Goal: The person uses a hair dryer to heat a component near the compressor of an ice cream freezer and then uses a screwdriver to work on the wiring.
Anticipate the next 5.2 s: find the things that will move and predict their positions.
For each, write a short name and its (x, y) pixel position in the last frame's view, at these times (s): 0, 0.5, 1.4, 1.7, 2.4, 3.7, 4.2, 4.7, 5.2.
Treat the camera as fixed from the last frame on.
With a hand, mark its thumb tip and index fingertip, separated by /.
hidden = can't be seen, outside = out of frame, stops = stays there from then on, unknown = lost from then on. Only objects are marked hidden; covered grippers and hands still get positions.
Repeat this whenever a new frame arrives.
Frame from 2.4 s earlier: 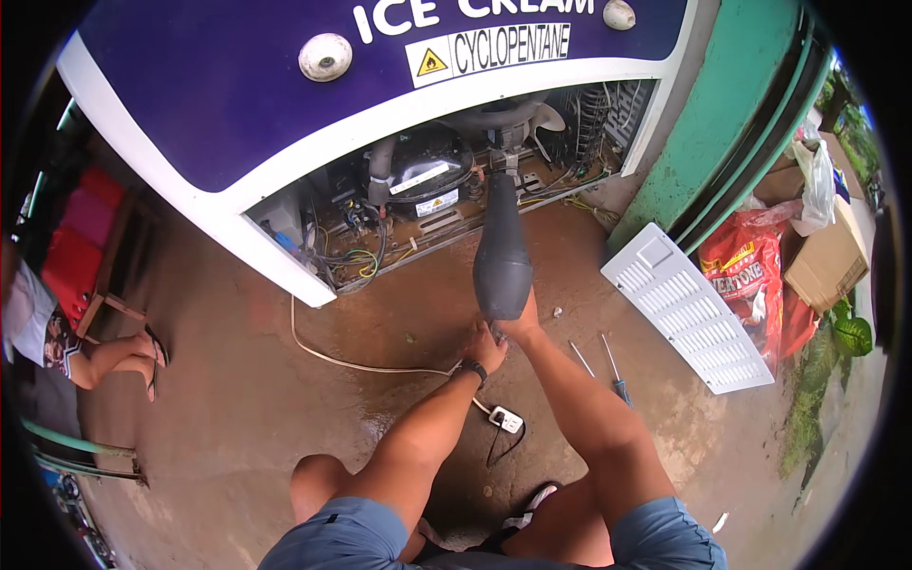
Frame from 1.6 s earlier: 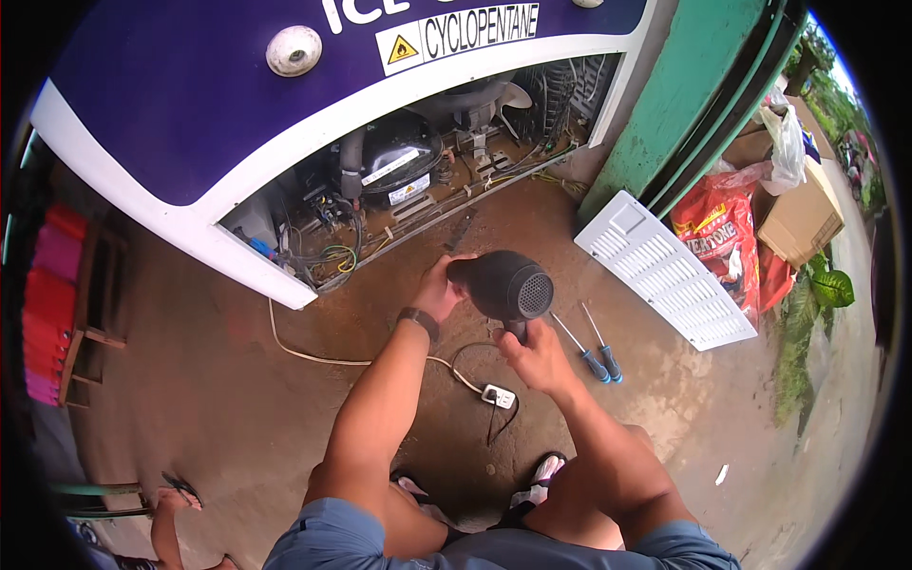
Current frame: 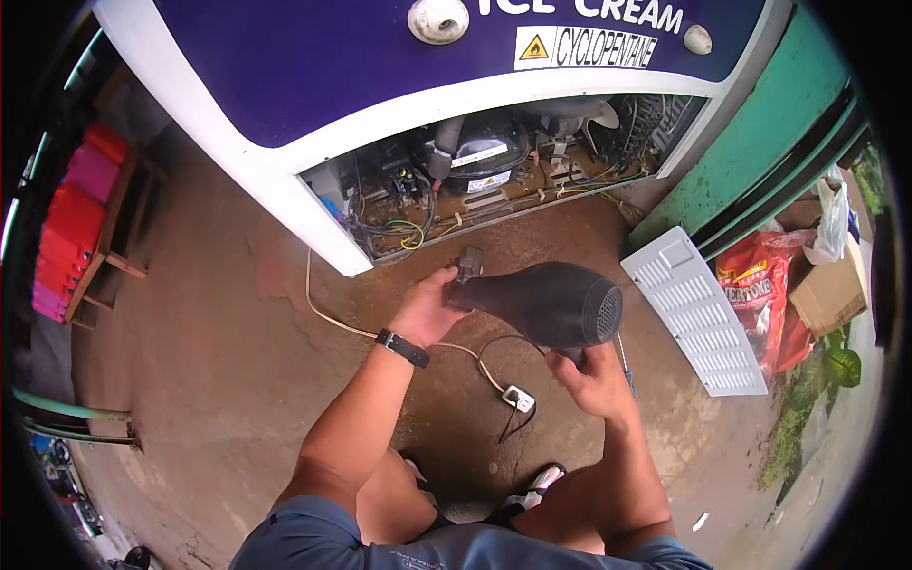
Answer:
black hair dryer: (549, 302) (539, 308) (537, 299) (538, 305) (516, 332) (457, 277) (454, 278) (451, 281) (447, 286)
small black plastic relay cover: (465, 276) (445, 283) (429, 280) (428, 291) (417, 275) (403, 253) (401, 256) (400, 261) (395, 263)
left hand: (450, 262)/(468, 265) (429, 265)/(446, 270) (420, 260)/(433, 266) (425, 267)/(434, 273) (401, 260)/(437, 248) (384, 227)/(415, 222) (382, 233)/(404, 223) (380, 241)/(397, 237) (382, 245)/(417, 243)
right hand: (556, 354)/(555, 333) (545, 361)/(542, 347) (532, 356)/(528, 332) (535, 360)/(533, 340) (515, 383)/(520, 333) (450, 327)/(456, 280) (454, 325)/(460, 283) (449, 330)/(455, 283) (446, 332)/(453, 283)

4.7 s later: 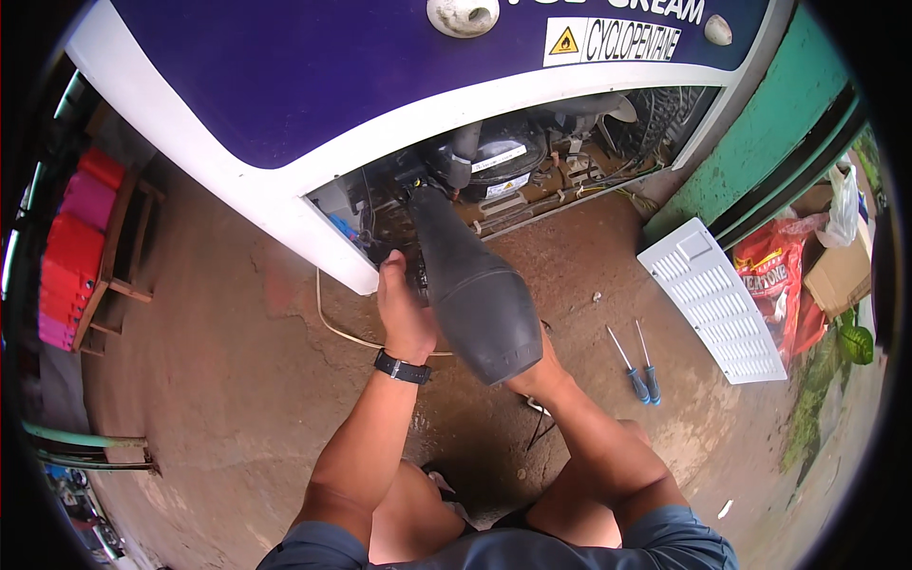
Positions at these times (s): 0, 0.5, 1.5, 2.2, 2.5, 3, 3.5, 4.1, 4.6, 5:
left hand: (393, 257)/(411, 251) (396, 261)/(433, 256) (405, 268)/(411, 264) (404, 267)/(411, 266) (403, 269)/(410, 267) (403, 269)/(414, 265) (399, 268)/(419, 257) (401, 268)/(431, 256) (413, 264)/(421, 264) (408, 271)/(419, 270)

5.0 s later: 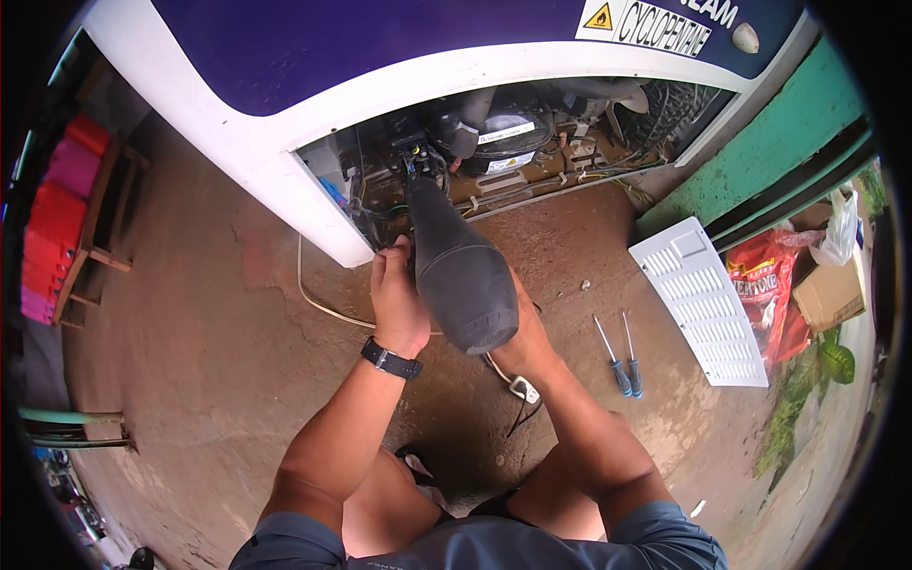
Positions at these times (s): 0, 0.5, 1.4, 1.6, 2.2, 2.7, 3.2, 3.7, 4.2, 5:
black hair dryer: (460, 272) (460, 272) (457, 276) (458, 273) (450, 276) (455, 273) (467, 279) (599, 246) (592, 203) (613, 199)
small black plastic relay cover: hidden hidden hidden hidden hidden hidden (407, 255) (422, 247) (432, 237) (416, 243)
left hand: (397, 245)/(409, 245) (401, 248)/(409, 249) (398, 241)/(413, 237) (403, 232)/(417, 242) (395, 236)/(430, 233) (387, 236)/(435, 232) (395, 236)/(424, 230) (395, 228)/(419, 229) (417, 218)/(425, 211) (394, 232)/(405, 215)
right hand: (471, 320)/(475, 272) (471, 321)/(476, 269) (469, 321)/(470, 270) (467, 321)/(468, 272) (468, 317)/(467, 268) (480, 319)/(477, 271) (482, 322)/(486, 276) (568, 280)/(592, 244) (582, 253)/(593, 218) (596, 248)/(594, 226)

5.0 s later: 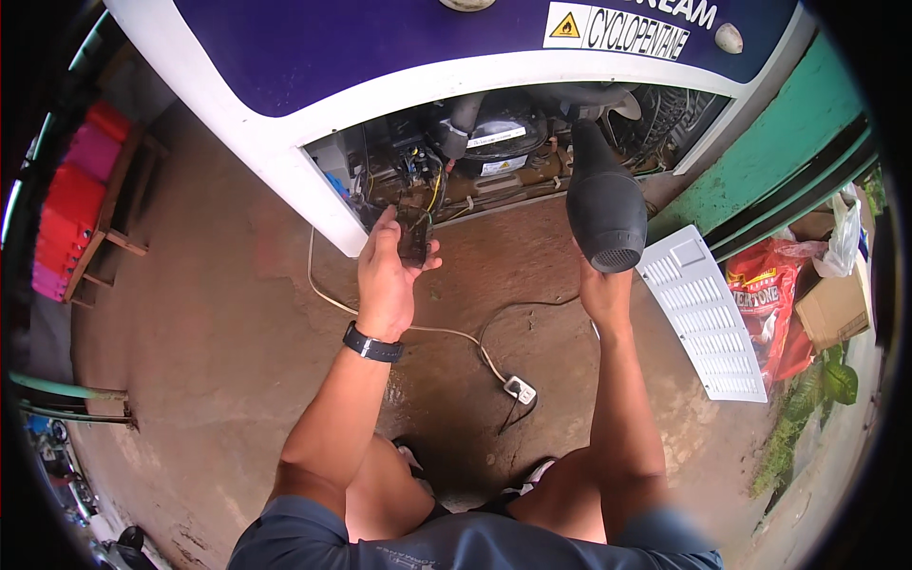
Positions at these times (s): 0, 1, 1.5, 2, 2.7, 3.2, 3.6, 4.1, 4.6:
black hair dryer: (604, 202) (514, 310) (485, 312) (497, 301) (559, 261) (548, 280) (573, 260) (574, 258) (582, 251)
small black plastic relay cover: (413, 237) (419, 247) (411, 250) (412, 241) (422, 227) (430, 228) (416, 237) (413, 215) (391, 208)
left hand: (393, 225)/(406, 211) (403, 226)/(404, 208) (398, 229)/(397, 211) (401, 234)/(400, 210) (425, 247)/(408, 210) (429, 254)/(413, 198) (398, 230)/(403, 206) (432, 220)/(410, 194) (419, 208)/(380, 187)
right hand: (587, 250)/(585, 228) (515, 363)/(517, 307) (503, 354)/(503, 305) (511, 350)/(510, 287) (552, 332)/(548, 296) (560, 337)/(555, 306) (558, 318)/(563, 294) (555, 318)/(559, 291) (569, 312)/(571, 286)

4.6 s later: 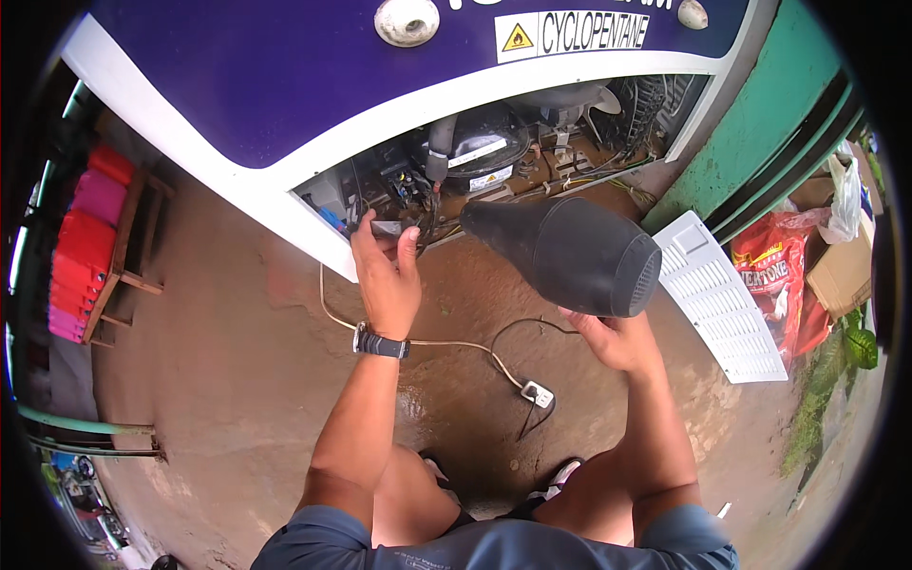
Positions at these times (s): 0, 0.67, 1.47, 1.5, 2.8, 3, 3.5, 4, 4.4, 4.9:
black hair dryer: (573, 254) (585, 253) (574, 257) (574, 256) (563, 271) (555, 279) (560, 283) (617, 228) (549, 184) (493, 142)
small black plastic relay cover: (388, 232) (387, 198) (403, 198) (404, 198) (403, 188) stops
left hand: (413, 229)/(375, 213) (404, 195)/(376, 194) (419, 206)/(392, 206) (419, 205)/(391, 204) (413, 203)/(389, 189) (412, 202)/(391, 187) (403, 204)/(383, 178) (416, 228)/(391, 191) (469, 255)/(473, 233) (455, 266)/(463, 255)
right hand: (566, 316)/(566, 290) (573, 313)/(572, 291) (567, 316)/(563, 291) (566, 315)/(563, 291) (559, 323)/(558, 303) (550, 332)/(551, 311) (547, 338)/(552, 310) (601, 269)/(613, 237) (558, 236)/(576, 210) (516, 189)/(545, 168)

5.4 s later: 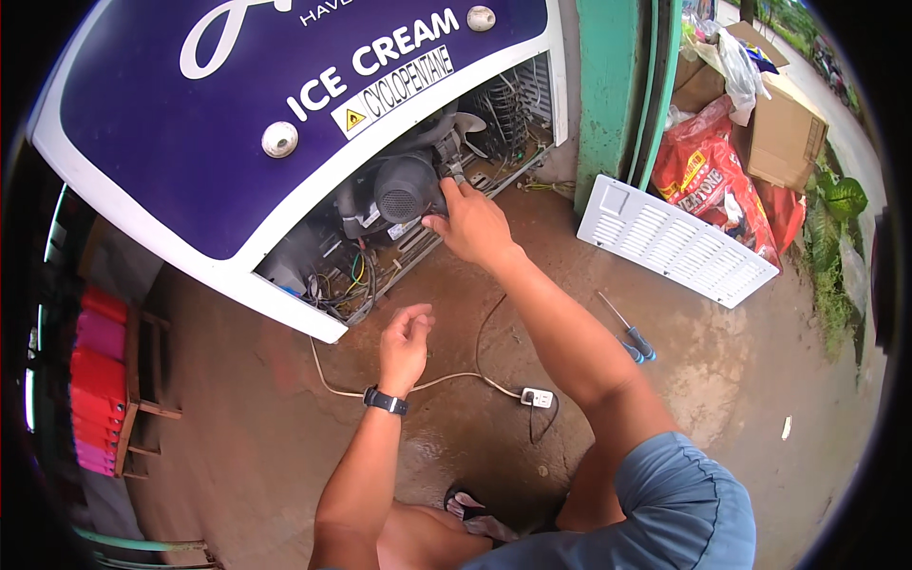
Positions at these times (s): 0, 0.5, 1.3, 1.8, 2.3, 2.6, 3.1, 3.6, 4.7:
blue-handled screwdriver: hidden hidden (602, 334) (598, 356) (596, 370) (603, 369) (593, 382) (596, 371) (553, 362)
small metal screw: hidden hidden hidden (528, 307) (538, 310) (530, 329) (516, 363) (516, 348) (488, 347)
left hand: (422, 318)/(427, 308) (414, 322)/(420, 313) (508, 353)/(507, 346) (520, 315)/(518, 309) (543, 314)/(539, 310) (559, 349)/(555, 345) (517, 361)/(514, 360) (516, 350)/(515, 343) (481, 348)/(488, 344)
right hand: (429, 224)/(448, 195) (429, 229)/(450, 176) (615, 355)/(616, 335) (606, 371)/(608, 357) (605, 385)/(608, 371) (608, 380)/(611, 368) (604, 389)/(599, 380) (608, 379)/(603, 378) (580, 378)/(570, 358)

